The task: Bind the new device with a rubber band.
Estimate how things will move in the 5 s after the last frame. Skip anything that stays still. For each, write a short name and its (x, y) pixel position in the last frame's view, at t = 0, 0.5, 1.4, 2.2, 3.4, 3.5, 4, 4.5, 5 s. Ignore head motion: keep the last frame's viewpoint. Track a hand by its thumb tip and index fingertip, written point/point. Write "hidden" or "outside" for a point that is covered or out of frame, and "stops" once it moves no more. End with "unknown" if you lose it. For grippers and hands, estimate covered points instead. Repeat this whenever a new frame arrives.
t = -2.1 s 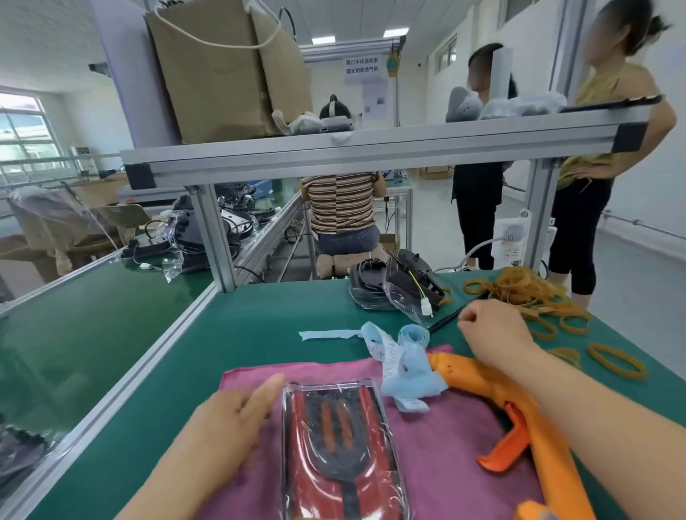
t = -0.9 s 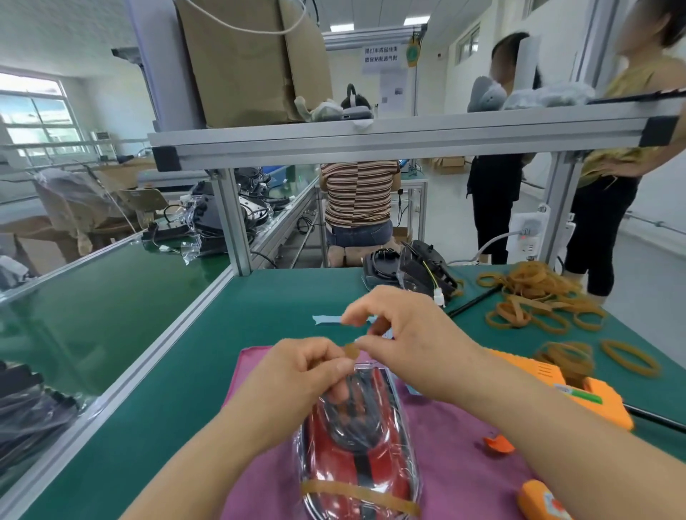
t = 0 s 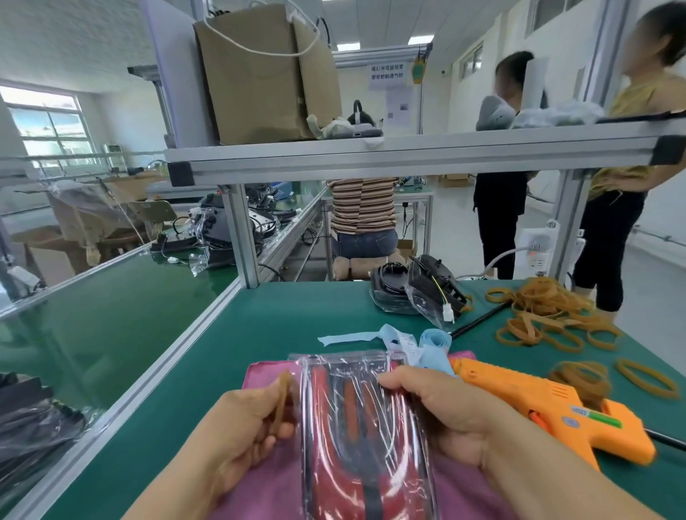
red and black tail light in plastic bag: (362, 440) (365, 386) (356, 406) (356, 420) (368, 413) (364, 412) (354, 411) (355, 415) (354, 400)
tan rubber band: (281, 402) (264, 361) (310, 351) (317, 366) (399, 351) (397, 384) (372, 393) (337, 395) (338, 405)
left hand: (292, 377)/(304, 408) (267, 325)/(301, 357) (336, 385)/(340, 316) (340, 387)/(349, 353) (353, 386)/(380, 333) (343, 384)/(371, 339) (329, 389)/(347, 335) (322, 380)/(335, 340) (297, 409)/(308, 348)
right hand: (370, 390)/(367, 395) (380, 325)/(366, 318) (364, 369)/(359, 344) (316, 330)/(292, 341) (451, 308)/(467, 343) (451, 339)/(467, 375) (418, 327)/(408, 358) (343, 387)/(353, 340) (372, 403)/(353, 336)

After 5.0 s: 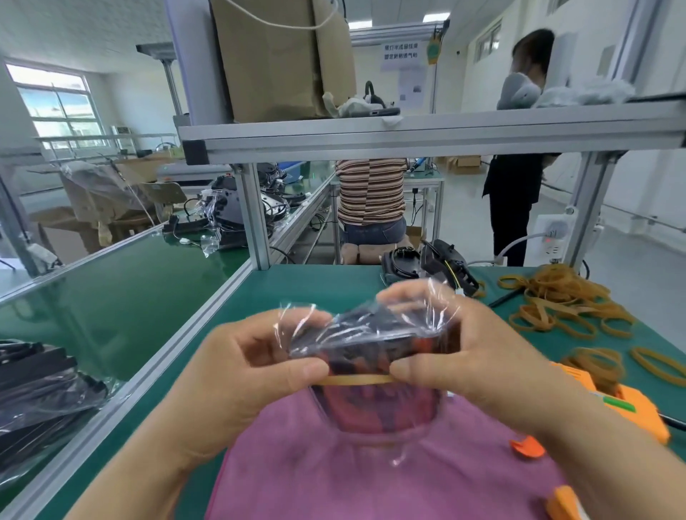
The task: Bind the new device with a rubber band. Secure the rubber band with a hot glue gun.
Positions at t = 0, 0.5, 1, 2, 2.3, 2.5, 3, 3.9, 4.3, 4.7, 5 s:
red and black tail light in plastic bag: (373, 375) (371, 376) (370, 391) (376, 396) stops
tan rubber band: (357, 380) (360, 386) (363, 390) stops
orange hot glue gun: (600, 402) (600, 402) (600, 402) (576, 403) (588, 396) (636, 335) hidden hidden hidden hidden hidden
left hand: (320, 381)/(329, 324) (346, 426)/(359, 376) (318, 380)/(349, 391) (324, 401)/(331, 402) stops
right hand: (392, 378)/(375, 312) (391, 393)/(365, 345) (410, 451)/(366, 394) (536, 417)/(605, 423) (569, 418)/(602, 415) (560, 365)/(548, 344) unknown

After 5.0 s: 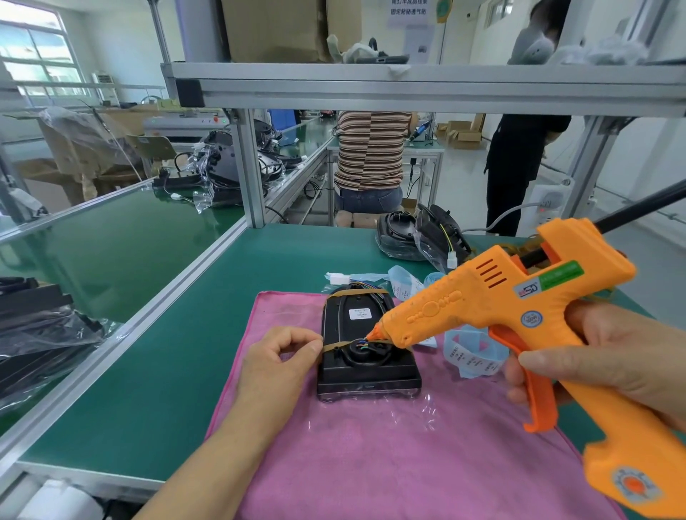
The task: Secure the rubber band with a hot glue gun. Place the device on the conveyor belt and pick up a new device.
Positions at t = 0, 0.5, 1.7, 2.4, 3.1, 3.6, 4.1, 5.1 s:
red and black tail light in plastic bag: (367, 345) (367, 345) (367, 345) (367, 345) (367, 337) hidden hidden outside
tan rubber band: (354, 342) (354, 342) (354, 342) (354, 342) (368, 346) hidden hidden hidden
orange hot glue gun: hidden hidden hidden (547, 335) (510, 310) stops

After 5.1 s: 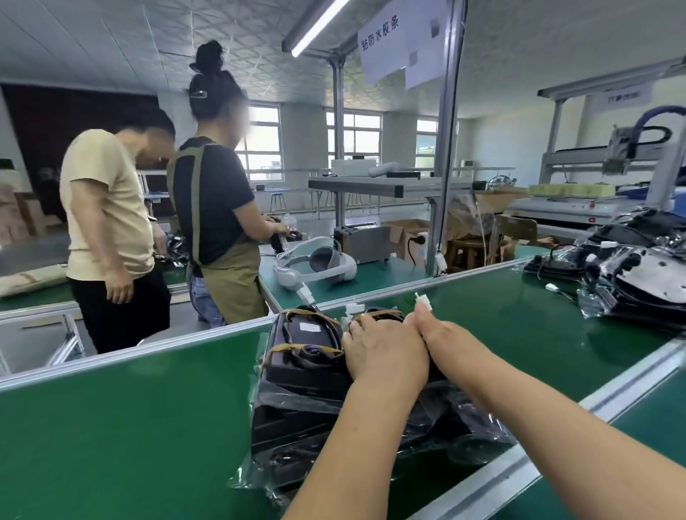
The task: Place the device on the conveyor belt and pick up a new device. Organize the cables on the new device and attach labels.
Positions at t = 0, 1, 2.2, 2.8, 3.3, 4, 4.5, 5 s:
red and black tail light in plastic bag: (391, 343) (549, 389) hidden hidden hidden hidden hidden hidden
left hand: (402, 322)/(378, 325) outside unknown
right hand: (412, 296)/(394, 339) outside outside unknown

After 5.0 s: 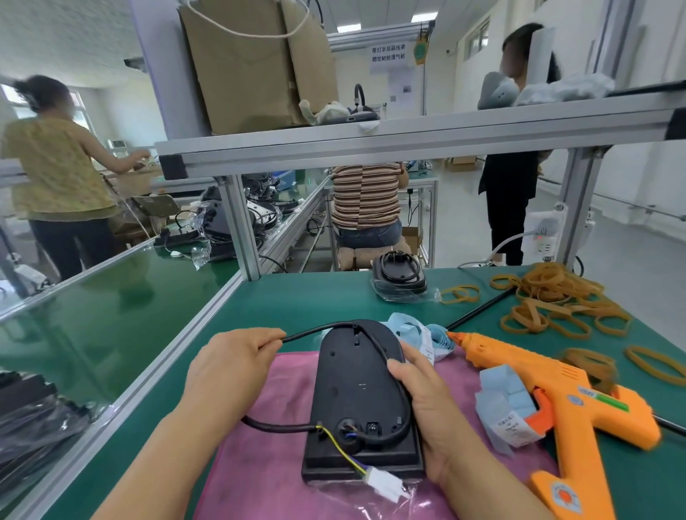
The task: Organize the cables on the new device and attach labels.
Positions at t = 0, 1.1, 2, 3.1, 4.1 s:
black tail light with loose cable and white connector: (362, 402) (369, 406) (370, 435) (371, 434) (365, 422)
left hand: (275, 337)/(285, 332) (344, 416)/(339, 365) (337, 457)/(339, 399) (325, 446)/(335, 397) (326, 436)/(333, 401)
right hand: (379, 365)/(375, 338) (384, 359)/(390, 341) (401, 448)/(379, 436) (391, 431)/(386, 432) (384, 416)/(378, 422)

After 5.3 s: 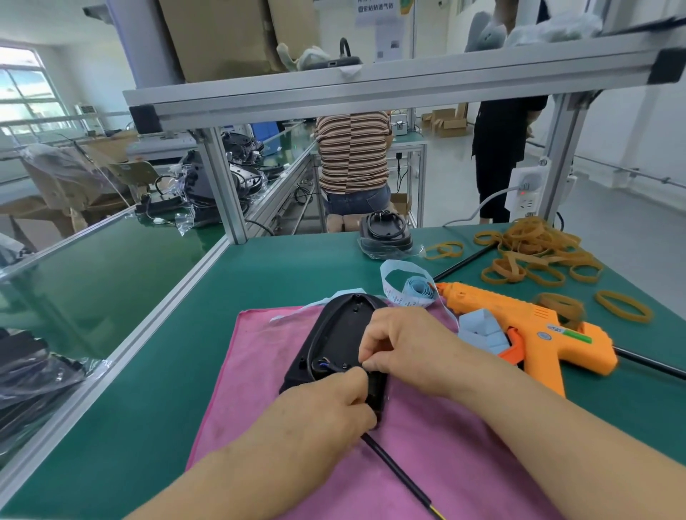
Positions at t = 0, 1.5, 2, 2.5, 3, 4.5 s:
black tail light with loose cable and white connector: (341, 354) (344, 364) (345, 360) (348, 357) (347, 358) (355, 345)
left hand: (347, 459)/(362, 449) (356, 364)/(353, 365) (352, 356)/(350, 363) (355, 359)/(364, 361) (355, 364)/(363, 365) (347, 307)/(359, 307)
right hand: (363, 362)/(358, 362) (373, 351)/(375, 358) (358, 337)/(369, 335) (357, 342)/(383, 338) (370, 349)/(387, 337) (454, 315)/(475, 323)

